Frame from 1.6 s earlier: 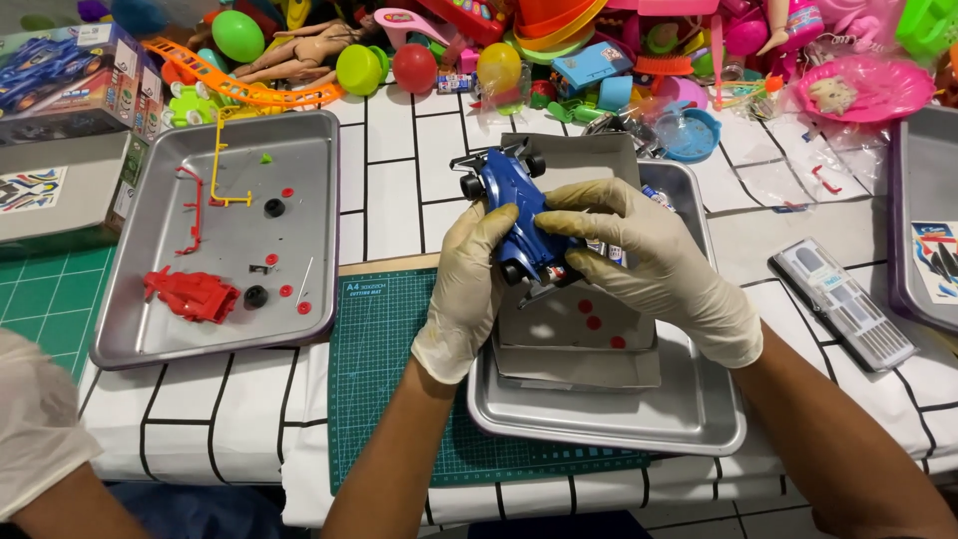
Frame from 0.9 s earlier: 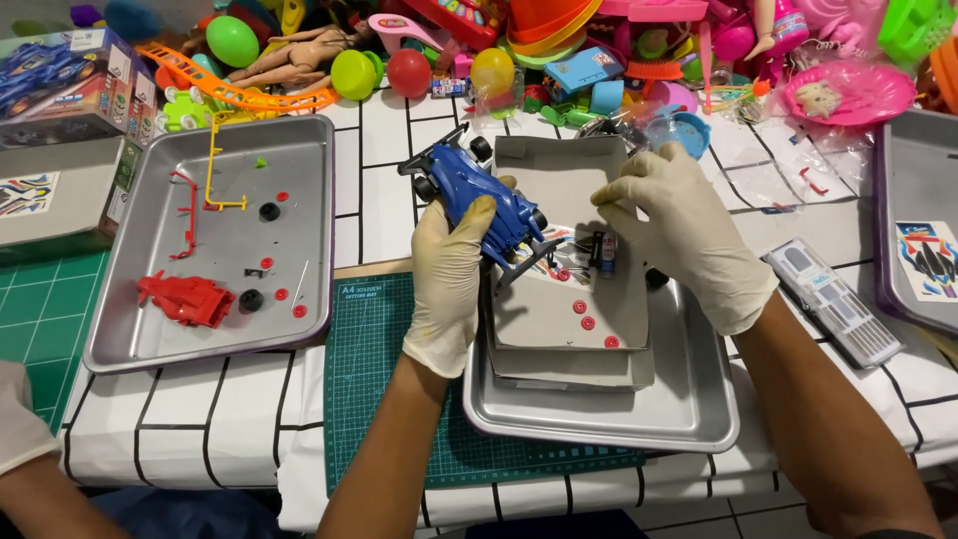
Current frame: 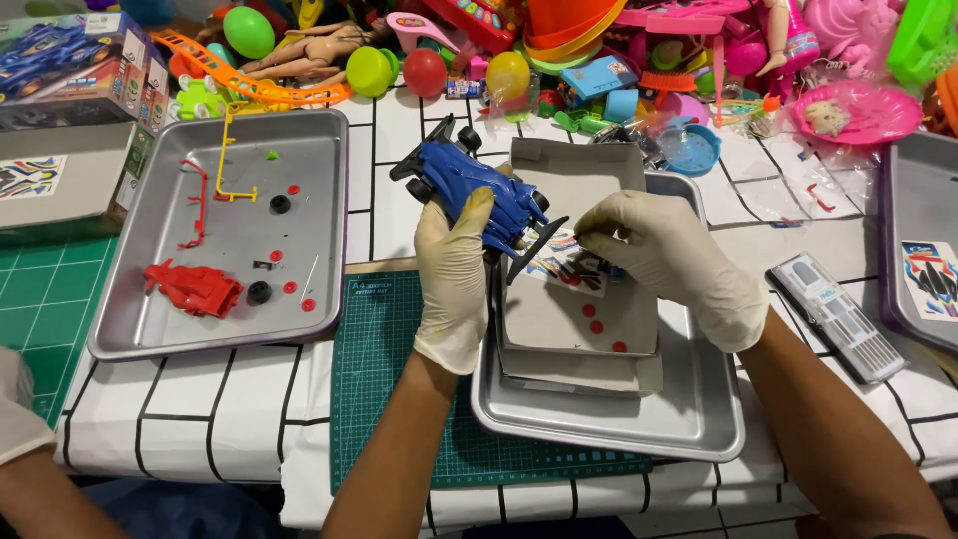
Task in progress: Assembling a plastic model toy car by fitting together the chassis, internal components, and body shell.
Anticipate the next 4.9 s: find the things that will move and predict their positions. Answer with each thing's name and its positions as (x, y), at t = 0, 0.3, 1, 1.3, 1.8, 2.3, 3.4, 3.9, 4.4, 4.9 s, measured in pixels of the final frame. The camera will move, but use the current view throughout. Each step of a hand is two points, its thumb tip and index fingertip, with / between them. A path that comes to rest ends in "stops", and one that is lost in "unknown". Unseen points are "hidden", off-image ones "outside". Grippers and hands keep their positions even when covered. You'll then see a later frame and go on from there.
blue car body shell: (476, 190) (479, 194) (482, 198) (475, 194) (477, 194) (478, 194) (484, 192) (483, 192) (513, 202) (520, 209)
black car chassis with wheels: (473, 199) (476, 202) (478, 206) (471, 203) (473, 203) (475, 203) (480, 201) (479, 201) (509, 208) (517, 209)
left hand: (494, 178)/(477, 180) (491, 189)/(474, 191) (506, 187)/(475, 181) (508, 194)/(472, 181) (512, 194)/(471, 174) (511, 191)/(478, 173) (520, 195)/(487, 174) (516, 200)/(479, 181) (550, 203)/(519, 179) (540, 202)/(520, 179)
right hand: (587, 244)/(579, 230) (586, 231)/(583, 213) (549, 234)/(547, 237) (542, 218)/(535, 217) (540, 214)/(536, 218) (545, 211)/(541, 211) (554, 211)/(552, 212) (553, 220)/(553, 212) (565, 212)/(563, 182) (546, 242)/(553, 189)

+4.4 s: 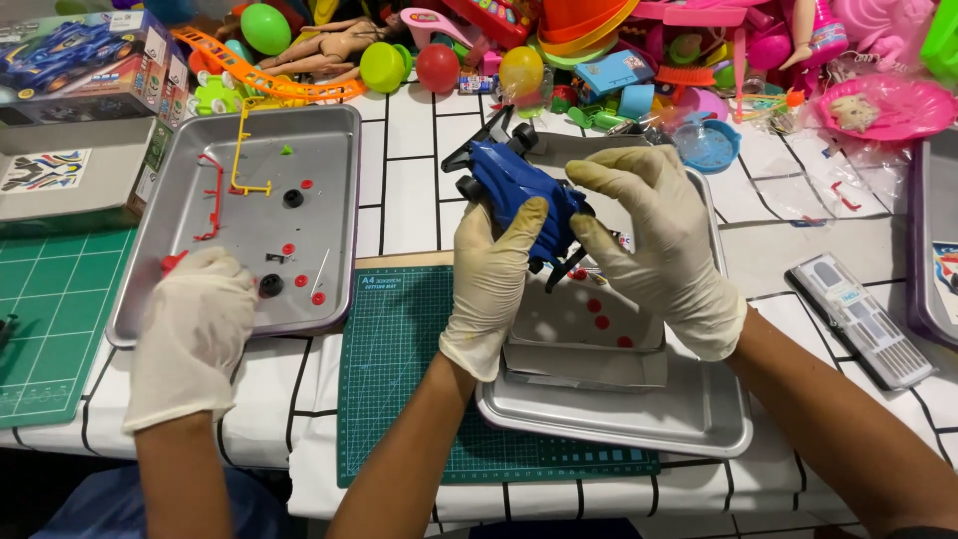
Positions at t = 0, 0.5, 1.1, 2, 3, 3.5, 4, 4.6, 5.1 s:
blue car body shell: (522, 195) (531, 201) (538, 206) (539, 205) (536, 205) (519, 203) (520, 202) (520, 202) (519, 189)
left hand: (560, 195)/(530, 172) (550, 194)/(530, 172) (550, 222)/(547, 194) (526, 193)/(549, 201) (554, 201)/(531, 178) (528, 193)/(504, 176) (525, 196)/(500, 179) (508, 196)/(503, 179) (526, 187)/(508, 162)
right hand: (575, 205)/(573, 174) (555, 235)/(564, 181) (554, 257)/(565, 187) (560, 237)/(559, 179) (557, 238)/(555, 180) (607, 191)/(608, 171) (602, 273)/(611, 238) (606, 249)/(596, 228) (572, 239)/(582, 222)

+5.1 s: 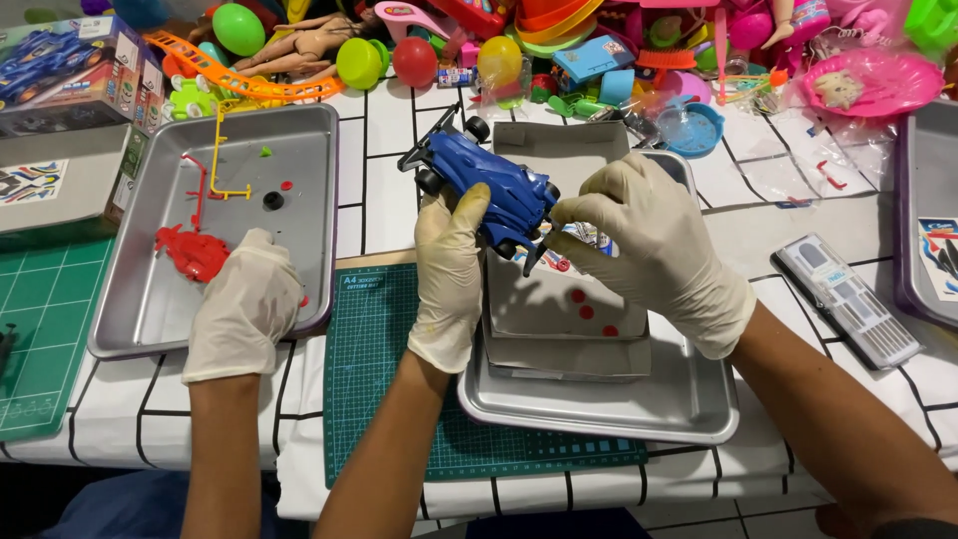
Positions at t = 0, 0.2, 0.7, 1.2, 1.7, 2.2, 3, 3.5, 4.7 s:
blue car body shell: (489, 183) (492, 187) (498, 187) (503, 195) (561, 325) stops
black car chassis with wheels: (482, 192) (485, 194) (484, 191) (434, 176) (429, 176) (464, 175) (539, 204) (546, 212) (546, 203)
small black plastic clip: hidden hidden hidden hidden hidden (573, 235) (578, 192) (543, 208) (547, 198)
left hand: (501, 180)/(484, 155) (511, 183)/(485, 157) (503, 183)/(472, 157) (428, 197)/(410, 191) (429, 190)/(408, 183) (479, 197)/(469, 168) (500, 211)/(519, 191) (529, 219)/(535, 184) (519, 197)/(532, 174)
right hand: (552, 232)/(560, 214) (546, 230)/(554, 216) (567, 214)/(564, 227) (585, 198)/(583, 203) (586, 274)/(566, 260) (589, 239)/(586, 219) (585, 177)/(591, 171) (552, 207)/(566, 197) (566, 198)/(570, 187)

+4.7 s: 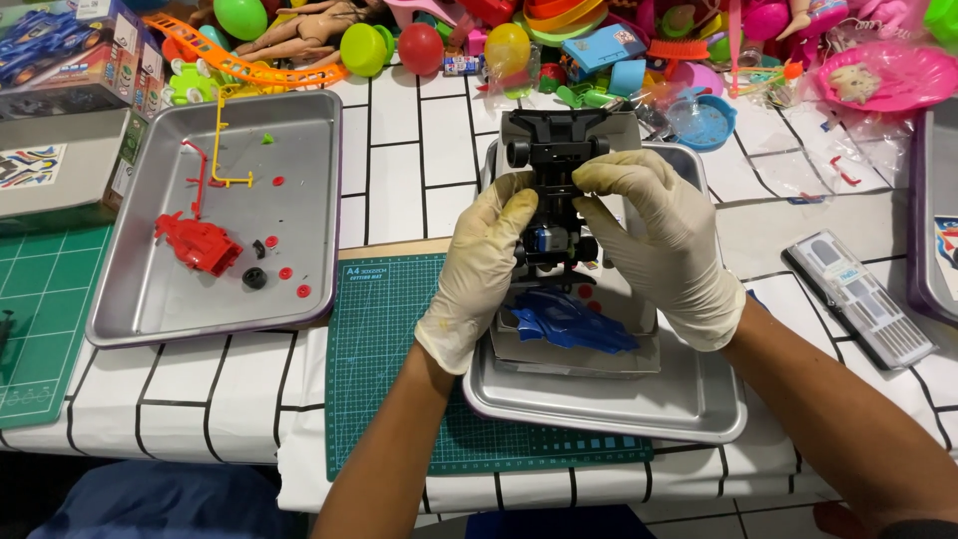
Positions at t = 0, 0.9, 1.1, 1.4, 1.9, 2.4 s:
black car chassis with wheels: (555, 195) (551, 188) (558, 191) (554, 186) (504, 171) (498, 167)
small black plastic clip: (557, 190) (554, 187) (561, 191) (562, 186) (532, 187) (523, 177)
left hand: (527, 188)/(540, 165) (533, 189)/(534, 165) (541, 195)/(540, 168) (534, 192)/(546, 176) (501, 168)/(497, 155) (483, 179)/(479, 161)
right hand: (576, 190)/(581, 179) (573, 186)/(582, 179) (580, 178)/(589, 180) (591, 172)/(594, 172) (569, 257)/(575, 247) (561, 362)/(565, 296)

